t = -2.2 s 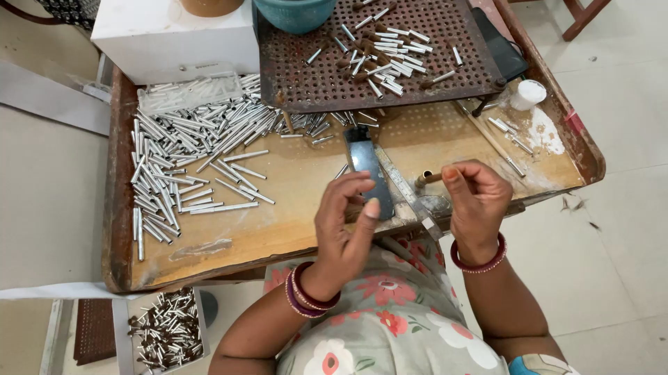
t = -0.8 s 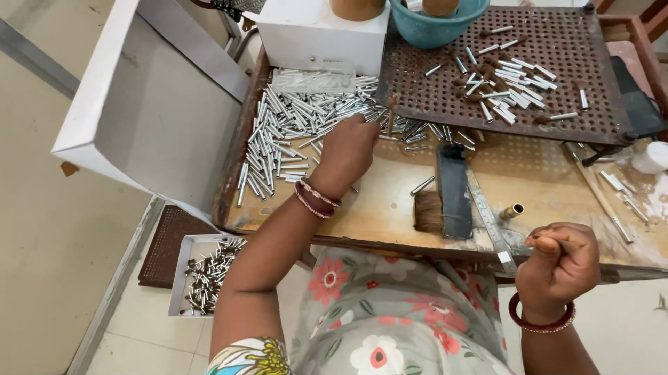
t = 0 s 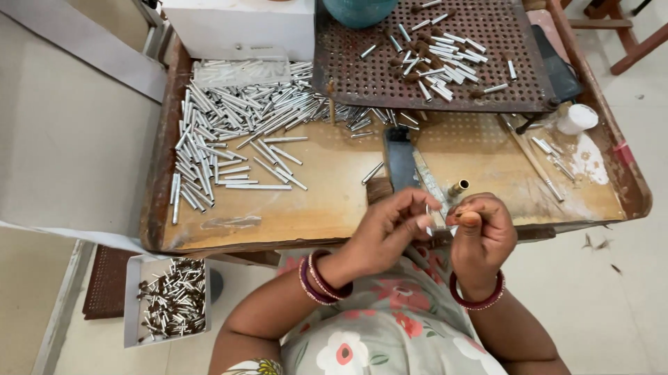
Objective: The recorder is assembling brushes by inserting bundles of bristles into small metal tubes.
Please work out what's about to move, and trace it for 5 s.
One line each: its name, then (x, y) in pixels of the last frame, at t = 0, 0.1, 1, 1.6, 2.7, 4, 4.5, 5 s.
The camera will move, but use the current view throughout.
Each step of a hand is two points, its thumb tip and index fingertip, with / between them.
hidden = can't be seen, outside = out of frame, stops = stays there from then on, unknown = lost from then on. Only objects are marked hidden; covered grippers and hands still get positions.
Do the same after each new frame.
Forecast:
first brown bristle tuft: (459, 216) (456, 218) (445, 232) (445, 232) hidden hidden hidden hidden
first short silver tube: (429, 220) (443, 242) (428, 231) (421, 230) (393, 207) (386, 187) (436, 231) (430, 239)
thin wooden stick with metal tips: (532, 159) (532, 159) (532, 159) (532, 159) (532, 159) (490, 169) (528, 162) (528, 162)
left hand: (422, 230)/(438, 212) (437, 241)/(440, 236) (420, 232)/(424, 220) (412, 230)/(416, 223) (398, 215)/(397, 209) (392, 195)/(393, 194) (428, 234)/(431, 220) (415, 223)/(418, 225)
right hand: (468, 215)/(466, 210) (465, 217)/(461, 213) (446, 233)/(447, 225) (453, 258)/(459, 209) (502, 160)/(512, 156) (501, 184)/(507, 173) (438, 242)/(442, 227) (436, 249)/(440, 238)

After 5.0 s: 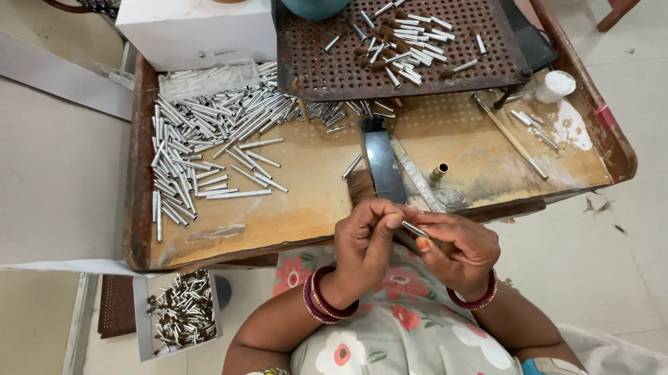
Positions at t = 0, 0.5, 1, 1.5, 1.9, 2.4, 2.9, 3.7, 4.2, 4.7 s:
first brown bristle tuft: hidden hidden hidden (463, 228) (452, 229) (432, 204) (408, 176) hidden hidden hidden
first short silver tube: (414, 229) (418, 235) (446, 240) (473, 245) (461, 248) (450, 244) (421, 191) (399, 73) stops
left hand: (395, 215)/(399, 216) (393, 216)/(398, 219) (418, 230)/(415, 226) (433, 273)/(426, 253) (426, 261)/(419, 244) (437, 247)/(438, 238) (389, 204)/(383, 183) (325, 178)/(319, 167) (368, 213)/(370, 182) (334, 195)/(335, 153)
right hand: (420, 239)/(424, 227) (422, 244)/(428, 236) (415, 260)/(416, 249) (476, 241)/(478, 231) (471, 249)/(465, 236) (465, 247)/(476, 243) (425, 197)/(425, 185) (422, 196)/(427, 181) (388, 213)/(392, 193) (386, 213)/(391, 198)

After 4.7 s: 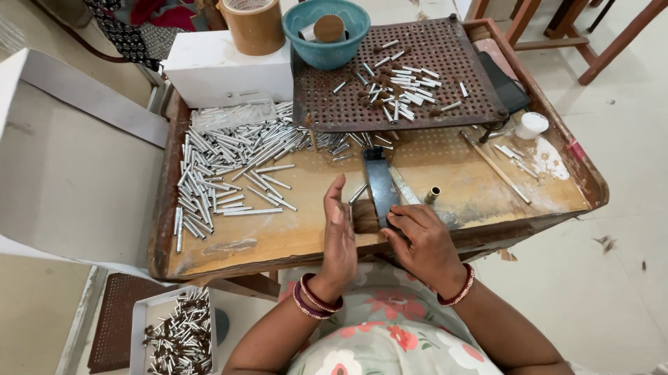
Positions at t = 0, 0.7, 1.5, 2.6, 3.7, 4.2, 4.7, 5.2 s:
left hand: (340, 210)/(340, 176) (305, 199)/(306, 174) (312, 191)/(311, 172) (321, 209)/(324, 178) (358, 222)/(355, 211) (394, 220)/(391, 225) (385, 218)/(382, 221) (388, 229)/(385, 226)
right hand: (387, 230)/(391, 216) (384, 230)/(390, 214) (386, 228)/(390, 212) (378, 220)/(380, 206) (383, 205)/(385, 201) (397, 233)/(399, 215) (428, 208)/(428, 195) (398, 223)/(399, 221)

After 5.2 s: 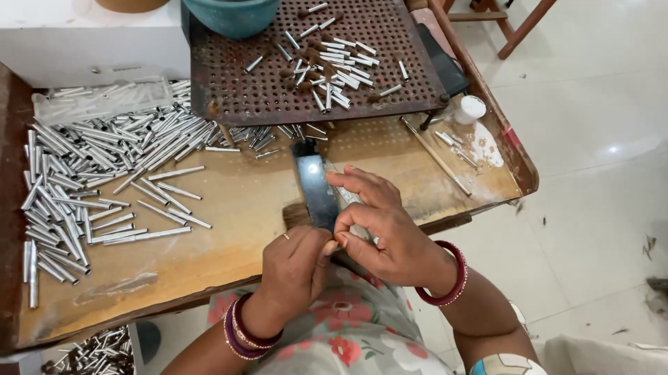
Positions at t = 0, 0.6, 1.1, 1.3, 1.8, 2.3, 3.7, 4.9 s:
second brown bristle tuft: (337, 245) (303, 236) (326, 231) (341, 236) (358, 222) (377, 188) (386, 188) hidden
left hand: (333, 245)/(329, 242) (295, 231)/(299, 241) (323, 235)/(321, 243) (325, 231)/(325, 241) (351, 219)/(350, 230) (373, 195)/(377, 151) (263, 207)/(260, 208) (259, 211)/(255, 211)
right hand: (344, 240)/(345, 238) (319, 238)/(315, 209) (383, 216)/(386, 214) (392, 204)/(408, 172) (402, 213)/(401, 206) (390, 179)/(388, 179) (371, 205)/(383, 186) (375, 188)/(381, 186)

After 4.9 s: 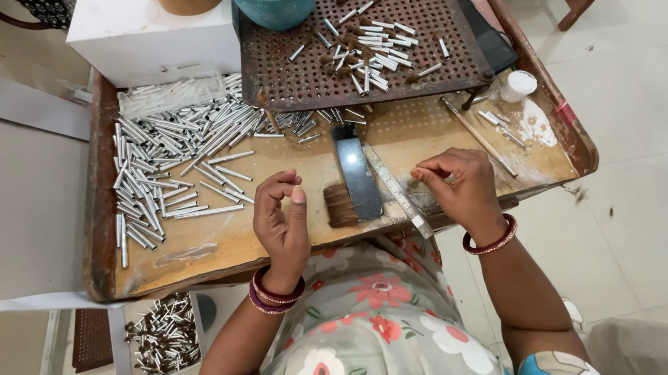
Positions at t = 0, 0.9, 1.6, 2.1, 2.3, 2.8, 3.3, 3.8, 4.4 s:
second brown bristle tuft: hidden (422, 209) (408, 212) (400, 210) (439, 202) (482, 200) (482, 199) (458, 201) (423, 213)
second short silver tube: hidden hidden hidden hidden hidden hidden hidden (416, 212) (402, 215)
small brass cylinder mould: (417, 182) (430, 172) stops
left hand: (300, 192)/(296, 192) (412, 205)/(412, 218) (393, 208)/(392, 216) (395, 208)/(394, 221) (333, 169)/(335, 162) (257, 156)/(259, 156) (324, 133)/(325, 130) (409, 218)/(421, 201) (401, 217)/(399, 209)
right hand: (413, 172)/(420, 170) (441, 209)/(436, 203) (425, 228)/(418, 190) (401, 214)/(406, 207) (435, 201)/(439, 197) (471, 200)/(472, 196) (472, 197)/(474, 194) (453, 203)/(451, 198) (433, 213)/(425, 208)

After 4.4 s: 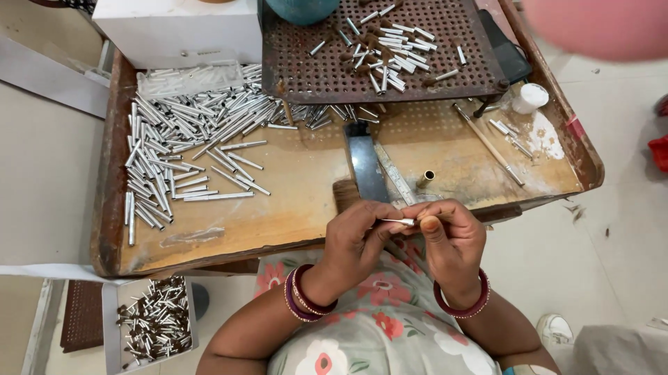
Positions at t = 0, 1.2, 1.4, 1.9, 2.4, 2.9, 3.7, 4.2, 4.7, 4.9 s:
thin wooden stick with metal tips: (488, 145) (488, 145) (488, 145) (488, 145) (480, 148) (419, 225) (487, 167) stops
second short silver tube: (399, 221) (394, 227) (398, 229) (397, 232) (354, 198) (355, 197) (399, 231) (398, 237) stops
left hand: (398, 224)/(396, 215) (395, 227)/(392, 222) (399, 232)/(397, 226) (402, 235)/(400, 226) (353, 199)/(355, 198) (352, 199)/(355, 194) (403, 232)/(398, 221) (383, 224)/(387, 224) (377, 218)/(379, 224) (378, 217)/(380, 224)
right hand: (430, 222)/(422, 216) (432, 258)/(434, 206) (424, 258)/(423, 213) (410, 244)/(412, 226) (482, 149)/(490, 149) (422, 230)/(429, 223) (400, 241)/(404, 222) (400, 245)/(400, 232) (398, 249)/(402, 240) (400, 250)/(402, 239)

